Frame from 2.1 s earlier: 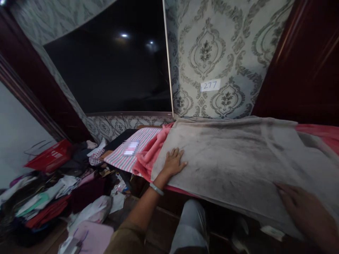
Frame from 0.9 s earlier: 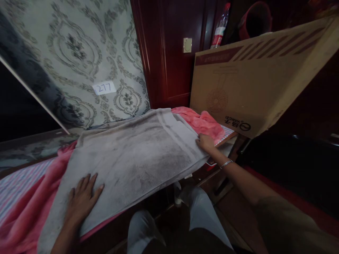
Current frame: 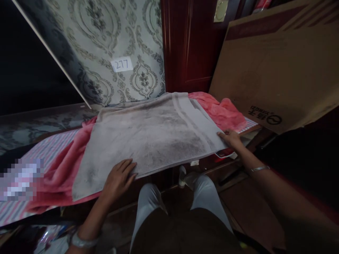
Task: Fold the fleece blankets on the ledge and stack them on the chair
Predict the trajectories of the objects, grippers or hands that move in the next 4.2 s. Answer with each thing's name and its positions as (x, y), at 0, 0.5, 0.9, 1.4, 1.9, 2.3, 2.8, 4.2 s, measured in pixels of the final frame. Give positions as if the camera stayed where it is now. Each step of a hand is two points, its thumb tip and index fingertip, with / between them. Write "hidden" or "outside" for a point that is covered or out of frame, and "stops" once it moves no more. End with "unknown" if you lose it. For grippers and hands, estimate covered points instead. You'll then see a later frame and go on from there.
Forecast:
left hand: (135, 174)/(136, 165) (138, 172)/(139, 166) (136, 169)/(141, 163) (135, 174)/(138, 171) (158, 130)/(157, 123) (161, 133)/(161, 125) (161, 133)/(159, 125) (95, 159)/(91, 154)
right hand: (217, 133)/(220, 133) (218, 133)/(219, 134) (217, 129)/(218, 130) (217, 133)/(216, 132) (196, 112)/(197, 109) (190, 106)/(190, 102) (169, 119)/(167, 113) (194, 134)/(196, 129)

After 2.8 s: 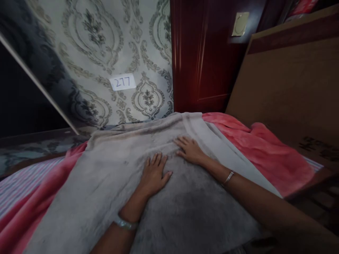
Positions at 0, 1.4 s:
grey fleece blanket: (156, 176) (151, 185)
left hand: (170, 171)/(167, 156) (66, 218)/(66, 204)
right hand: (180, 147)/(178, 138) (222, 179)/(221, 167)

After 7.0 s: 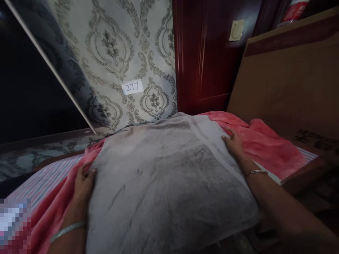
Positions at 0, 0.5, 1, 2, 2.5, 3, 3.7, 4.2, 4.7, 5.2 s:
grey fleece blanket: (164, 173) (161, 172) (165, 175) (168, 177) (167, 175) (164, 178) (162, 179) (160, 174) (165, 169) (166, 164)
left hand: (95, 168)/(91, 163) (97, 168)/(98, 162) (125, 157)/(127, 152) (153, 149)/(155, 152) (153, 151)/(155, 152) (141, 160)/(142, 156) (140, 162)/(139, 164) (132, 152)/(131, 154) (136, 153)/(133, 156) (136, 153)/(133, 157)

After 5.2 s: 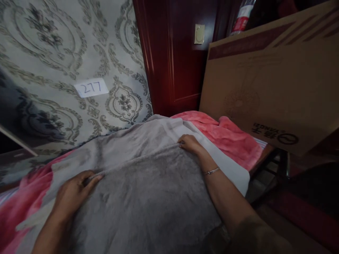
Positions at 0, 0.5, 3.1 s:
grey fleece blanket: (143, 180) (148, 182) (132, 188)
left hand: (101, 176)/(97, 181) (94, 185)/(94, 185) unknown
right hand: (180, 145)/(177, 144) (182, 140)/(180, 141) (232, 161)/(232, 162)

